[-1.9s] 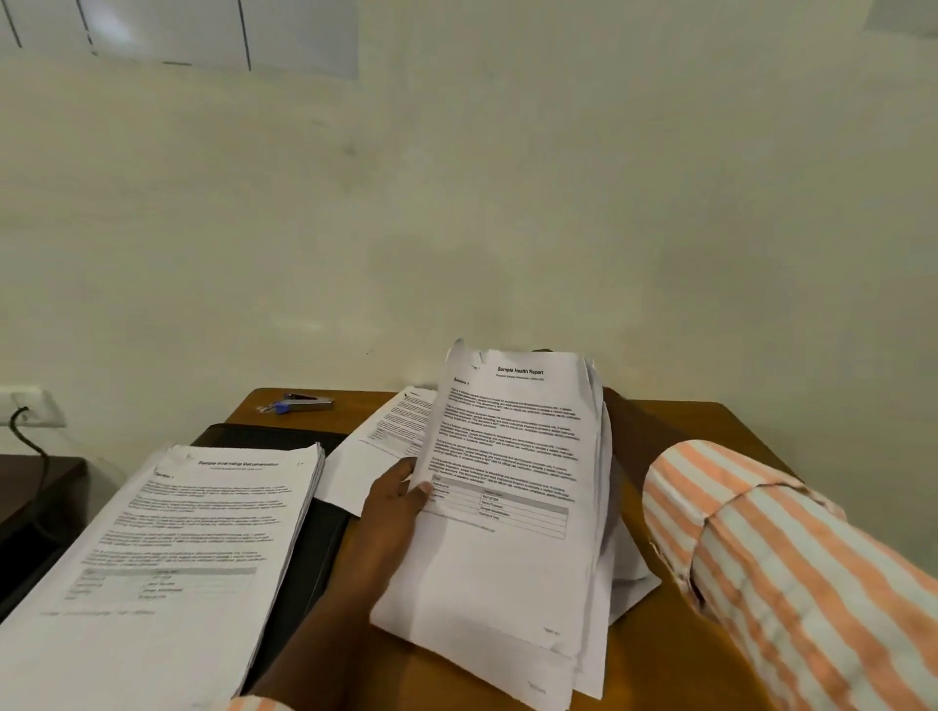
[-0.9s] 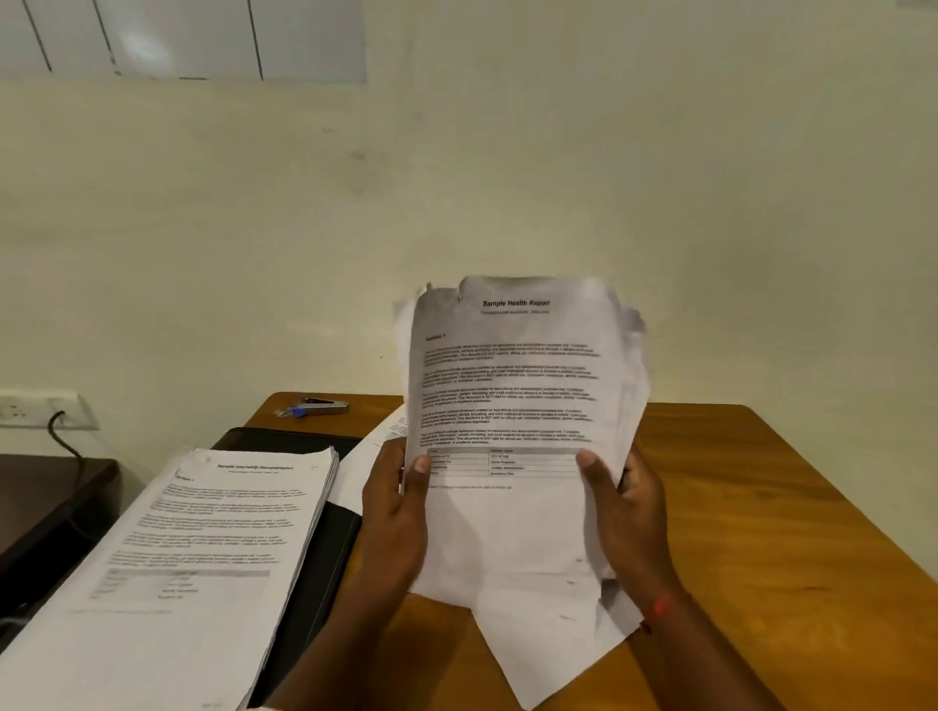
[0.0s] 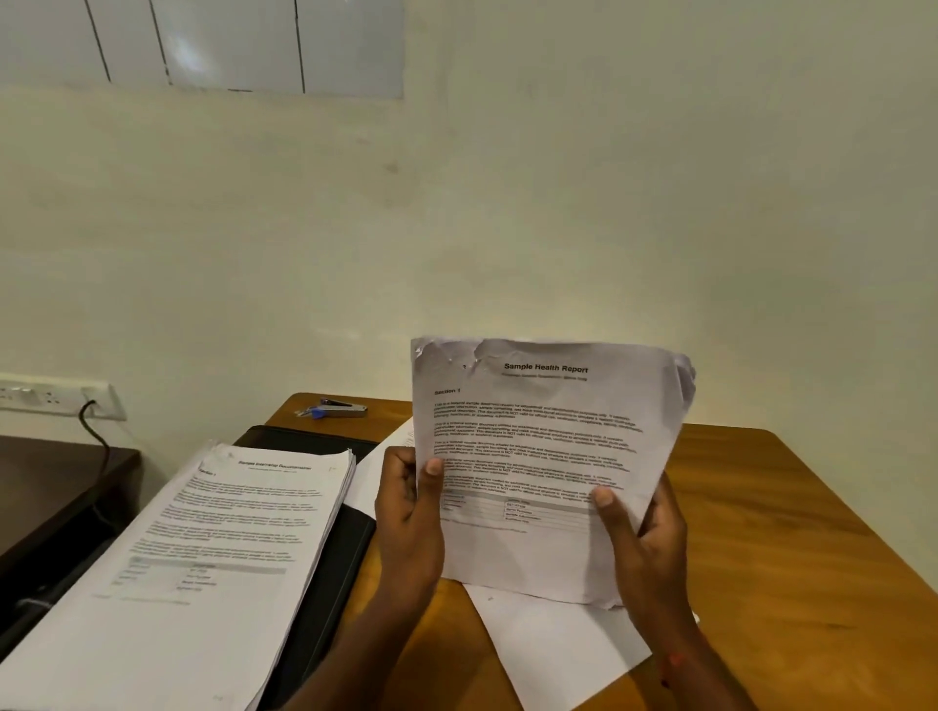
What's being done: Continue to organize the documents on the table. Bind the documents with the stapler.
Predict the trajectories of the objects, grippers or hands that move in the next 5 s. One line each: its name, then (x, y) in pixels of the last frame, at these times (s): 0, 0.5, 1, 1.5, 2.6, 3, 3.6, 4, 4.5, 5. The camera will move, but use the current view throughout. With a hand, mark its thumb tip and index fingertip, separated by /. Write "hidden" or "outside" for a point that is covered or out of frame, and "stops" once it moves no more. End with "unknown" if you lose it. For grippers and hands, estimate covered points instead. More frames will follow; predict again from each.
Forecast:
health report paper stack: (535, 469) (532, 464) (532, 453) (531, 449) (532, 474) (507, 528) (518, 554) (499, 549) (405, 562) (354, 603)
left hand: (432, 459)/(433, 455) (458, 467)/(455, 457) (472, 484)/(457, 467) (491, 497)/(466, 475) (496, 555)/(479, 517) (419, 461)/(418, 449) (430, 486)/(423, 469) (417, 468)/(416, 465) (327, 438)/(334, 441) (287, 470)/(292, 476)
right hand: (600, 498)/(618, 463) (576, 516)/(589, 480) (561, 525)/(577, 491) (554, 533)/(569, 499) (595, 498)/(596, 469) (581, 564)/(592, 519) (580, 574)/(594, 535) (567, 554)/(575, 511) (478, 508)/(477, 514) (371, 417)/(378, 411)

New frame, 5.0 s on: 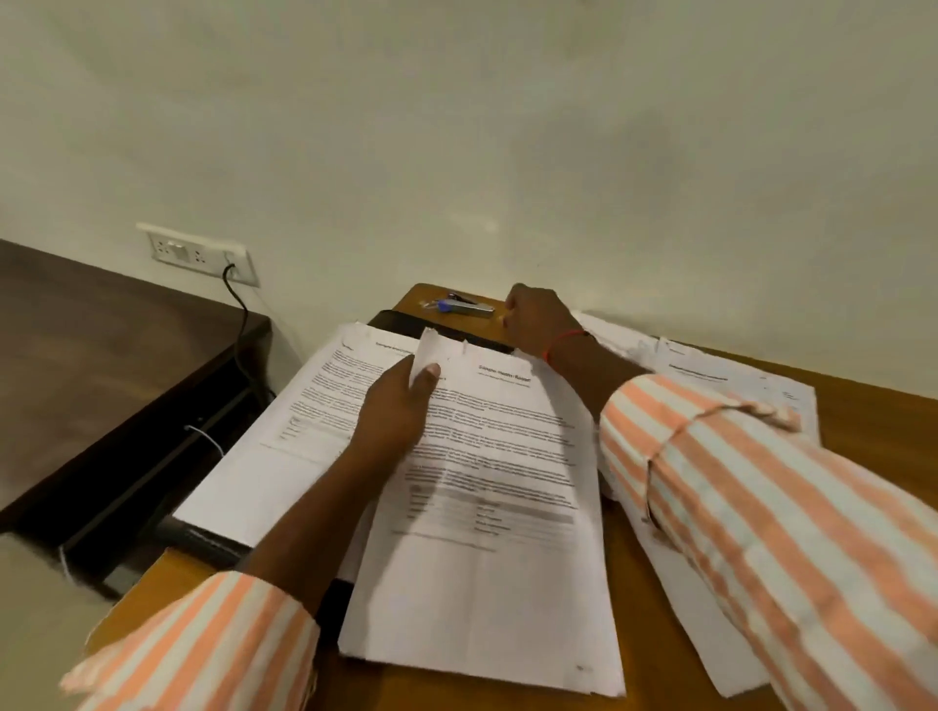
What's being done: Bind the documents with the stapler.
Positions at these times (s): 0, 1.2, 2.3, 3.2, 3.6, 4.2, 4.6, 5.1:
health report paper stack: (488, 498) (488, 500) (493, 513) (497, 513) (502, 485) (487, 478) (486, 470) (507, 435)
blue and silver stapler: (462, 303) (473, 327) (456, 352) (450, 351) (488, 329) (456, 307) (462, 302) (453, 303)
left hand: (433, 358)/(431, 365) (438, 363)/(439, 373) (439, 367)/(438, 384) (433, 366)/(438, 372) (428, 372)/(435, 381) (424, 375)/(430, 389) (419, 372)/(428, 387) (423, 339)/(432, 360)
right hand: (506, 318)/(511, 313) (466, 344)/(460, 319) (444, 370)/(454, 350) (443, 363)/(457, 351) (495, 342)/(488, 326) (468, 317)/(474, 310) (493, 312)/(491, 299) (574, 320)/(602, 332)

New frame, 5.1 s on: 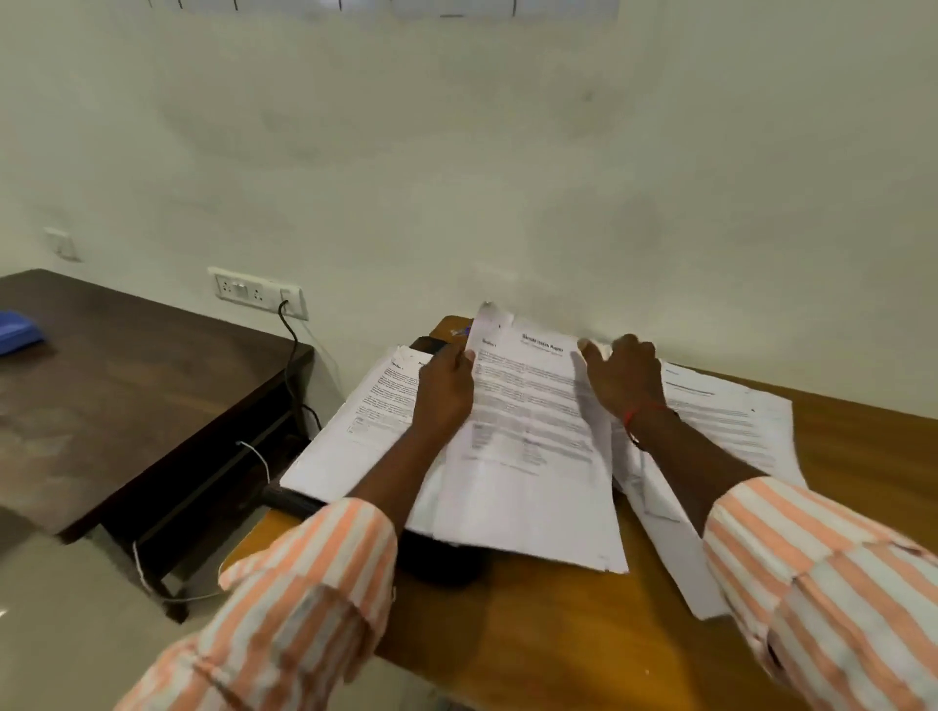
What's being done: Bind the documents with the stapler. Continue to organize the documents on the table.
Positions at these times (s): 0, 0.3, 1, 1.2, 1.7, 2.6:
health report paper stack: (531, 432) (504, 425) (420, 435) (424, 431) (436, 432) (420, 427)
education transcript papers: (725, 432) (725, 432) (725, 432) (725, 432) (725, 432) (688, 445)
left hand: (464, 353)/(470, 370) (434, 346)/(442, 360) (343, 409)/(337, 408) (351, 408)/(348, 413) (422, 392)/(403, 368) (643, 449)/(629, 435)
right hand: (584, 339)/(608, 351) (568, 415)/(566, 411) (477, 452)/(478, 444) (487, 448)/(481, 446) (541, 423)/(554, 409) (760, 470)/(763, 471)

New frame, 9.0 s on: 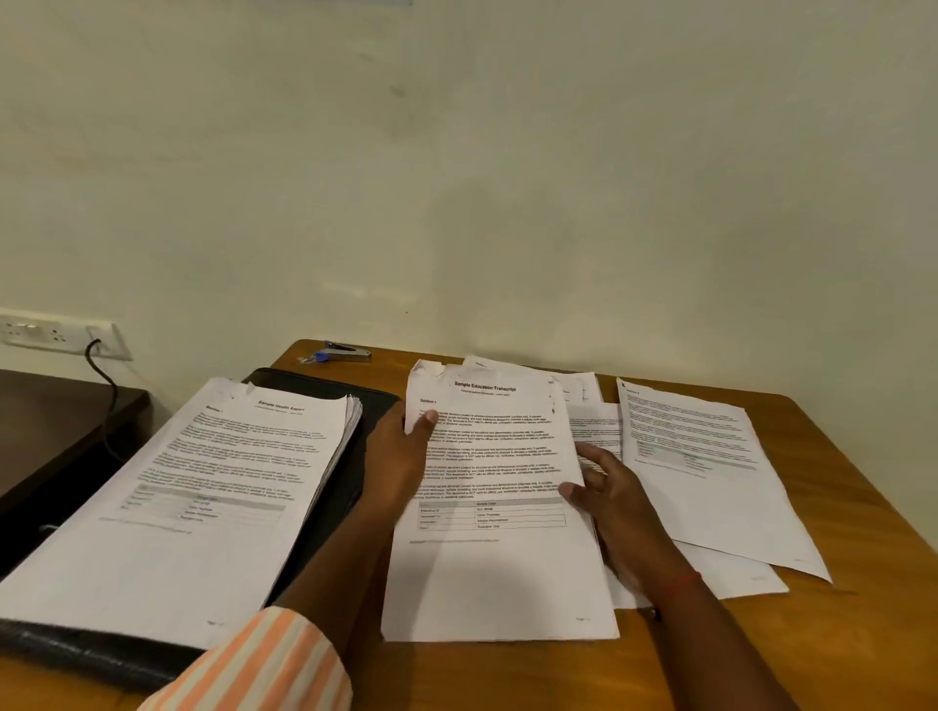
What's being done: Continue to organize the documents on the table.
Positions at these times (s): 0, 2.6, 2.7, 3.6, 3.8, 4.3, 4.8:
education transcript papers: (494, 498) hidden hidden (401, 410) (455, 426) (496, 462) (529, 391)
printed sheet: (516, 369) (497, 415) (479, 415) (526, 423) (555, 418) hidden hidden
right hand: (558, 484)/(566, 446) (522, 468)/(539, 460) (525, 467)/(547, 468) (608, 456)/(609, 439) (597, 453)/(598, 437) (602, 446)/(572, 449) (598, 445)/(609, 429)

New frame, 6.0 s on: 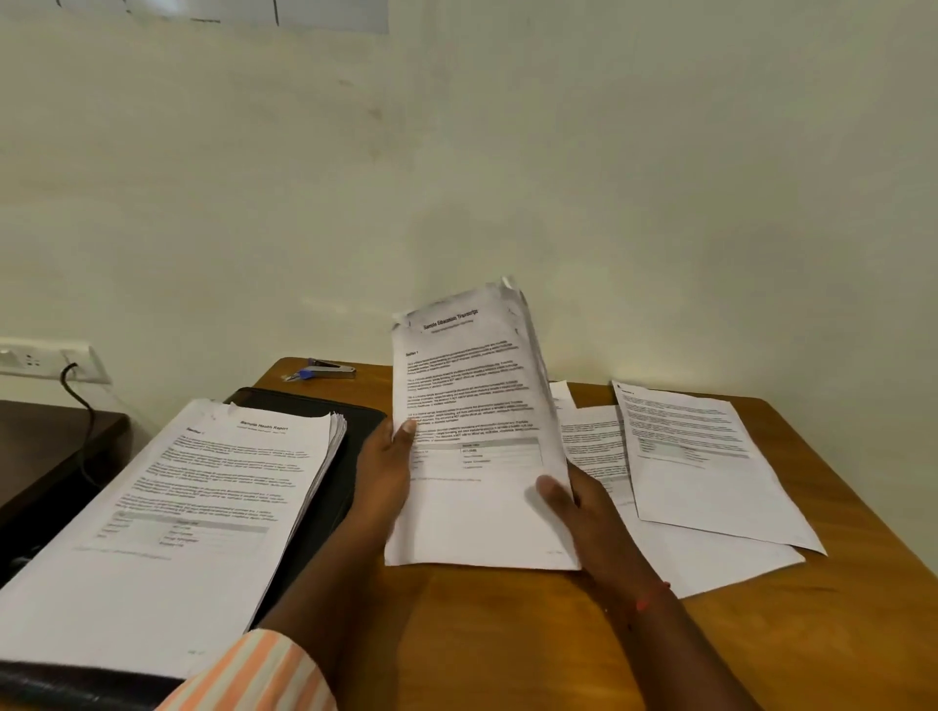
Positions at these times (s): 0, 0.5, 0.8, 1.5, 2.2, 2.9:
education transcript papers: (475, 432) (387, 380) (372, 385) (372, 388) (469, 418) (386, 406)
printed sheet: (561, 394) (561, 394) (561, 394) (503, 441) (470, 531) (474, 486)
left hand: (411, 418)/(424, 417) (384, 428)/(441, 421) (404, 422)/(433, 407) (380, 418)/(419, 411) (419, 434)/(431, 430) (423, 414)/(432, 430)
right hand: (538, 473)/(526, 460) (565, 491)/(584, 470) (576, 488)/(577, 473) (538, 481)/(533, 478) (494, 510)/(503, 467) (535, 462)/(530, 471)

